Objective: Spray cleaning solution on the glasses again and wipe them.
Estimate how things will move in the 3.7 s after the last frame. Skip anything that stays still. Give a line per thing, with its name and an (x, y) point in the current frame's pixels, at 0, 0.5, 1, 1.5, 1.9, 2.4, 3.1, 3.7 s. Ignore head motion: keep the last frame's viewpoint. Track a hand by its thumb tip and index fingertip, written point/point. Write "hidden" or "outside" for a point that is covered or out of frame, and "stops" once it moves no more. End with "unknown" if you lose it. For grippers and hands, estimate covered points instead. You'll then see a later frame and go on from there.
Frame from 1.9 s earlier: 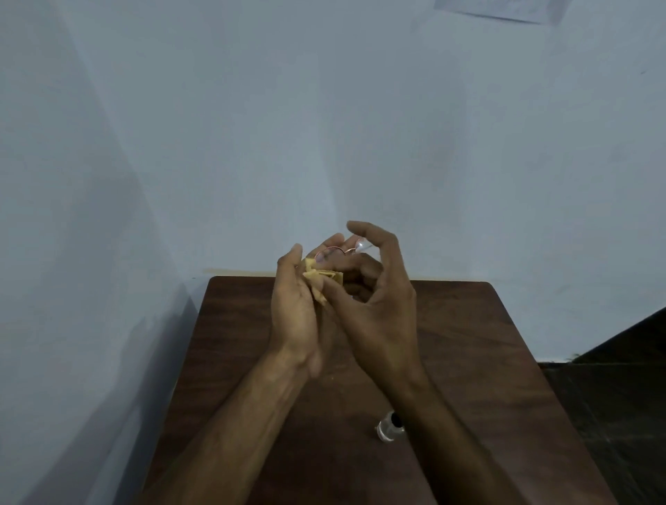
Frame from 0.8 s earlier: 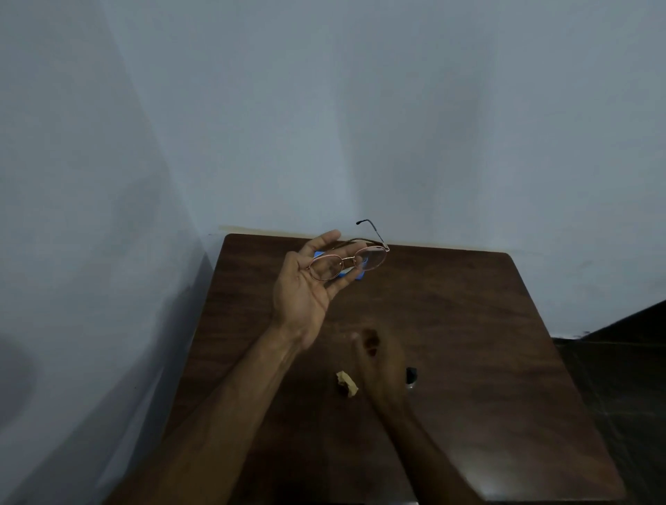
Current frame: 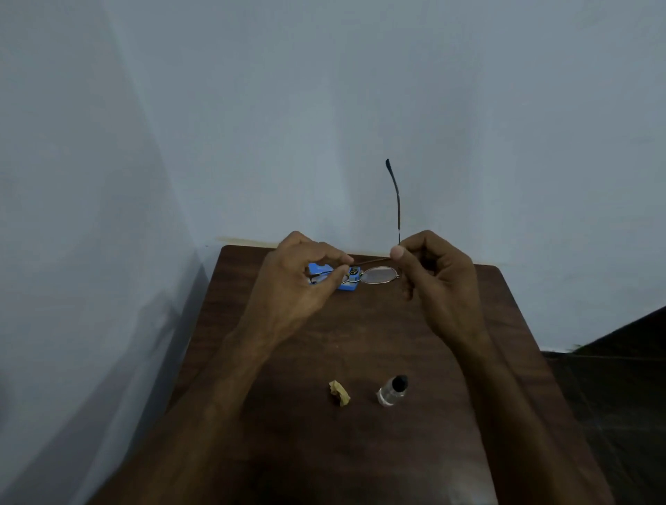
round metal-framed glasses: (358, 274) (362, 272) (371, 264) (379, 275) (388, 293) (394, 275) (410, 253) (424, 263)
clear spray bottle with black nozzle: (392, 390) (392, 390) (392, 390) (392, 390) (392, 390) (409, 357) (472, 294) (479, 307)
left hand: (343, 267)/(346, 254) (317, 244)/(316, 235) (329, 258)/(324, 248) (343, 270)/(341, 265) (354, 292)/(350, 285) (354, 271)/(354, 268) (372, 237)/(361, 234) (383, 254)/(377, 245)
right hand: (397, 248)/(398, 261) (406, 255)/(410, 260) (411, 266)/(411, 270) (422, 277)/(420, 272) (391, 394)/(405, 354) (395, 358)/(402, 345) (452, 299)/(484, 234) (460, 315)/(468, 256)

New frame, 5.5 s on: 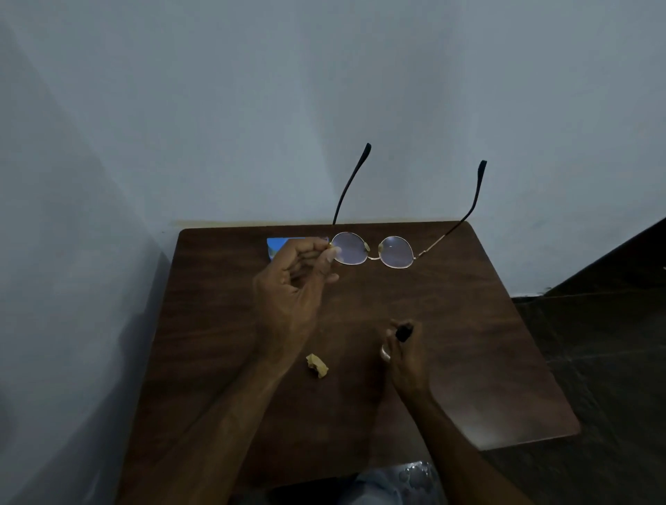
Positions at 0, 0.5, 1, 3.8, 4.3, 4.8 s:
round metal-framed glasses: (374, 254) (366, 251) (344, 254) hidden hidden (326, 176)
small yellow cloth: (316, 365) (316, 365) (316, 365) (316, 192) (304, 179) (294, 167)
left hand: (327, 248)/(321, 243) (319, 251)/(315, 243) (302, 256)/(298, 248) unknown
right hand: (388, 332)/(394, 325) (372, 342)/(398, 319) (326, 352)/(329, 353) (340, 209)/(336, 204) unknown

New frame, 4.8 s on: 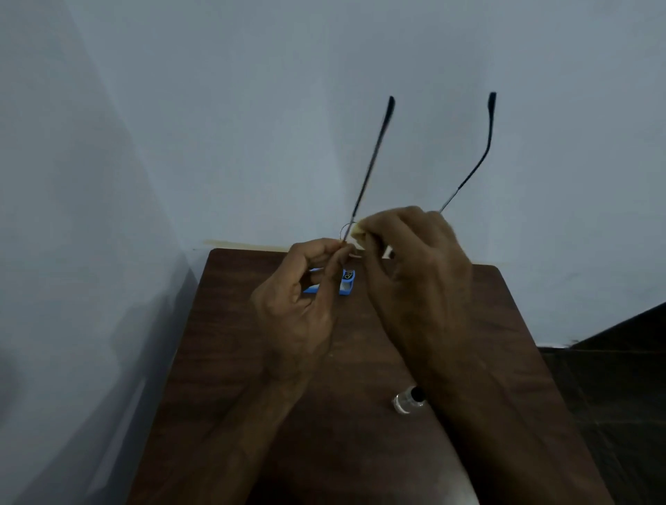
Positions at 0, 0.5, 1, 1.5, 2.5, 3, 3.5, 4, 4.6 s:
round metal-framed glasses: (381, 235) (381, 233) (388, 244) (375, 237) (380, 206) (370, 229) (361, 247) (348, 256) (348, 256)
small yellow cloth: (359, 234) (364, 235) (408, 223) (397, 237) (406, 197) (390, 222) (389, 235) (380, 257) (381, 249)
left hand: (343, 252)/(339, 238) (341, 250)/(331, 240) (334, 248)/(329, 241) (312, 229)/(314, 228) (380, 226)/(386, 216) (369, 246)/(371, 241) (359, 260)/(359, 253) (348, 265)/(349, 262) (348, 264)/(351, 263)
right hand: (376, 241)/(371, 238) (382, 241)/(377, 239) (417, 236)/(416, 226) (402, 256)/(399, 235) (424, 214)/(414, 215) (402, 240)/(404, 240) (399, 256)/(398, 248) (386, 262)/(394, 259) (387, 262)/(394, 256)

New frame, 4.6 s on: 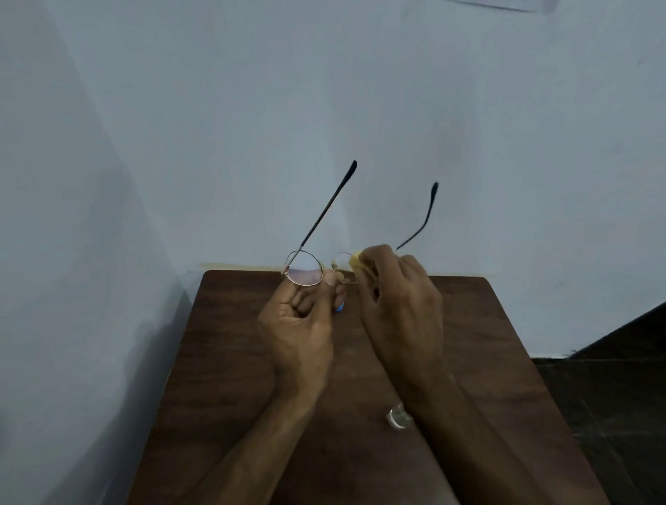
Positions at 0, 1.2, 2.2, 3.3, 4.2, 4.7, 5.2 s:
round metal-framed glasses: (328, 269) (322, 261) (301, 255) (337, 263) (343, 293) (347, 303) (324, 298)
small yellow cloth: (358, 261) (342, 277) (326, 266) (375, 258) (367, 272) (374, 269) (348, 271)
left hand: (328, 276)/(331, 276) (318, 267)/(321, 273) (298, 261)/(302, 265) (288, 230)/(307, 236) (338, 257)/(345, 265) (343, 263)/(352, 270) (337, 257)/(337, 264)
right hand: (365, 274)/(370, 267) (345, 286)/(348, 273) (339, 267)/(335, 267) (365, 265)/(366, 256) (358, 278)/(364, 268) (367, 274)/(375, 268) (349, 281)/(351, 274)

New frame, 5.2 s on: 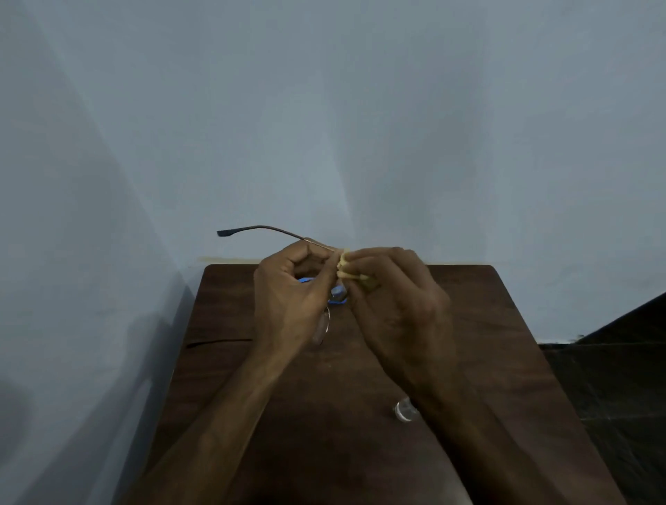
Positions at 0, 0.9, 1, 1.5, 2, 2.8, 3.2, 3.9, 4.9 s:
round metal-framed glasses: (327, 297) (320, 289) (320, 288) (322, 278) (339, 283) (348, 276) (356, 269) (343, 265) (346, 275)
small yellow cloth: (351, 269) (329, 290) (328, 285) (327, 267) (344, 266) (367, 279) (380, 270) (391, 292) (383, 290)
left hand: (339, 253)/(340, 260) (305, 246)/(312, 257) (299, 247)/(307, 258) (310, 273)/(295, 248) (320, 275)/(318, 238) (332, 270)/(334, 262) (348, 279)/(345, 269) (339, 269)/(337, 262) (345, 285)/(349, 278)
right hand: (352, 280)/(355, 272) (325, 289)/(338, 287) (324, 279)/(338, 280) (329, 265)/(340, 260) (341, 264)/(356, 257) (366, 279)/(371, 271) (371, 269)/(377, 258) (382, 291)/(387, 283) (381, 286)/(379, 292)

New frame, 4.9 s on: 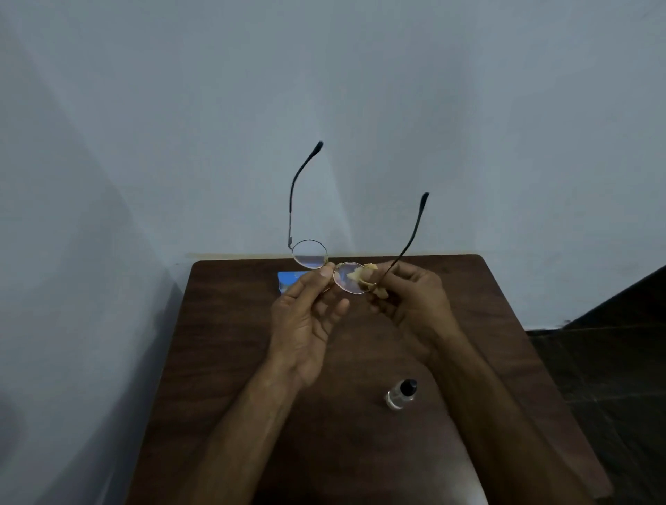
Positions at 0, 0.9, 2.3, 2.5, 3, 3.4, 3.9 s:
round metal-framed glasses: (331, 266) (325, 269) (321, 324) (331, 322) (261, 261) (227, 257) (232, 252)
small yellow cloth: (367, 279) (355, 279) (352, 397) stops
clear spray bottle with black nozzle: (401, 395) (401, 395) (401, 395) (403, 394) (369, 313) (306, 268) (298, 286)
left hand: (330, 275)/(334, 268) (331, 278)/(327, 272) (325, 333)/(326, 328) (334, 332)/(335, 327) (261, 271)/(266, 264) (227, 263)/(236, 259) (232, 255)/(242, 253)
right hand: (367, 275)/(365, 282) (354, 266)/(352, 268) (392, 426)/(408, 422) (390, 401)/(417, 379) (367, 303)/(377, 256) (304, 257)/(321, 198) (304, 276)/(309, 224)

